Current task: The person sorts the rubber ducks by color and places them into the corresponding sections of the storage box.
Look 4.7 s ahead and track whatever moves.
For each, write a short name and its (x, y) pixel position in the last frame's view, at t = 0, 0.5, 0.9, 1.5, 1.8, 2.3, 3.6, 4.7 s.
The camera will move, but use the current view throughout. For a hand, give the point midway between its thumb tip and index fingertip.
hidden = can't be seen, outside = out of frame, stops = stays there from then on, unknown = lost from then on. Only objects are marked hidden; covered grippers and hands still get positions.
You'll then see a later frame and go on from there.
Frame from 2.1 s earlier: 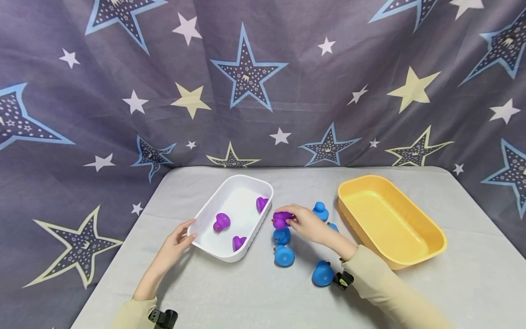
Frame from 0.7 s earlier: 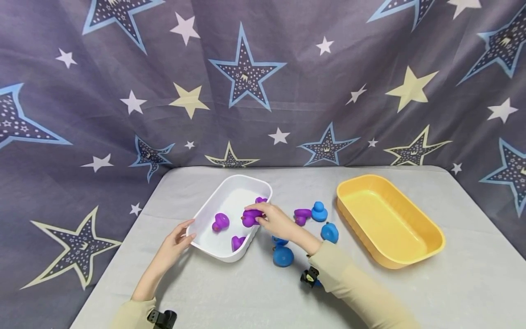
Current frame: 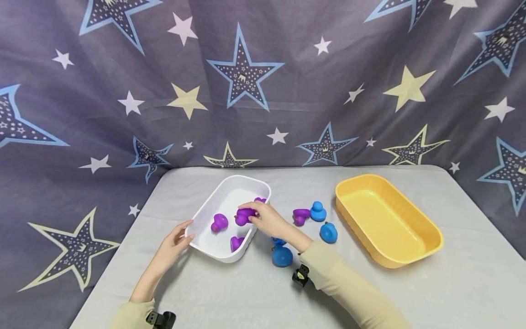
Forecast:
purple rubber duck: (244, 217) (239, 196) stops
right hand: (239, 212) (245, 215) (256, 213) (276, 209) (283, 208) (287, 211) (293, 214) (293, 208)

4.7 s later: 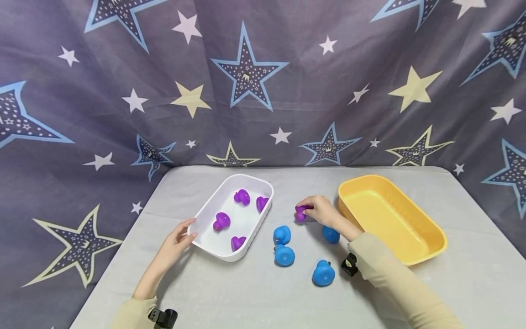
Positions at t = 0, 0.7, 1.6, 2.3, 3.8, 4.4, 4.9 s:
purple rubber duck: (302, 213) (292, 204) (266, 204) (250, 209) (227, 231) stops
left hand: (191, 227) (191, 227) (191, 227) (191, 226) (192, 226) (192, 217) (211, 211)
right hand: (295, 208) (286, 200) (260, 200) (244, 205) (259, 207) (283, 207) (309, 205)

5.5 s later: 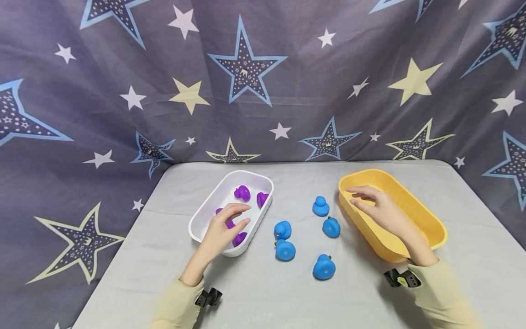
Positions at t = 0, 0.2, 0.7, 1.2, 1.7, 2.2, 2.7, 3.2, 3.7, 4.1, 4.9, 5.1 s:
blue rubber duck: (285, 250) (285, 250) (285, 250) (285, 250) (285, 250) (285, 250) (286, 251) (286, 250) (287, 252) (286, 253) (301, 239) (305, 234)
left hand: (244, 214) (256, 218) (272, 232) (278, 243) (279, 246) (280, 247) (280, 247) (281, 247) (282, 248) (281, 249) (296, 235) (300, 232)
right hand: (342, 195) (354, 196) (383, 195) (402, 197) (413, 199) (414, 204) stops

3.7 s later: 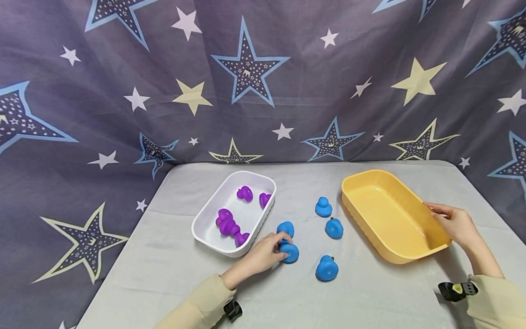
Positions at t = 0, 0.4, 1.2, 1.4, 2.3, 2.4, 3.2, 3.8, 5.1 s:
blue rubber duck: (289, 252) (289, 254) (304, 240) (308, 235) (333, 220) (337, 218) (351, 203) (358, 195) (410, 228)
left hand: (284, 249) (284, 250) (298, 236) (302, 232) (327, 217) (331, 214) (345, 199) (353, 193) (342, 217)

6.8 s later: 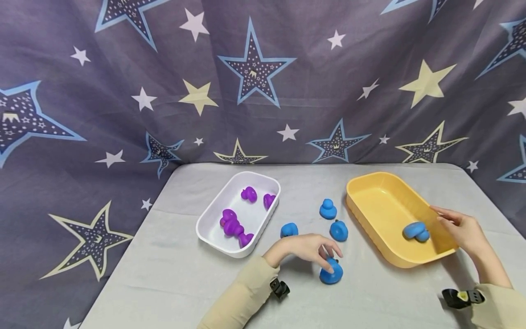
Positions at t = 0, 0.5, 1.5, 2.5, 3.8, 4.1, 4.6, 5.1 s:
blue rubber duck: (331, 271) (331, 271) (332, 271) (331, 269) (348, 246) (355, 240) (369, 235) (387, 236)
left hand: (331, 263) (329, 266) (326, 271) (326, 269) (343, 247) (351, 241) (364, 235) (382, 237)

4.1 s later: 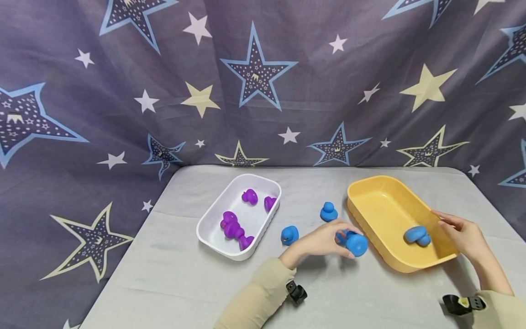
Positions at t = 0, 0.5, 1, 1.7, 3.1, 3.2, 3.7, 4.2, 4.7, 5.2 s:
blue rubber duck: (356, 243) (370, 238) (388, 239) (401, 243) (401, 248) stops
left hand: (352, 244) (365, 238) (383, 240) (395, 244) (392, 241) (388, 239) (370, 231) (352, 225) (343, 226) (342, 228)

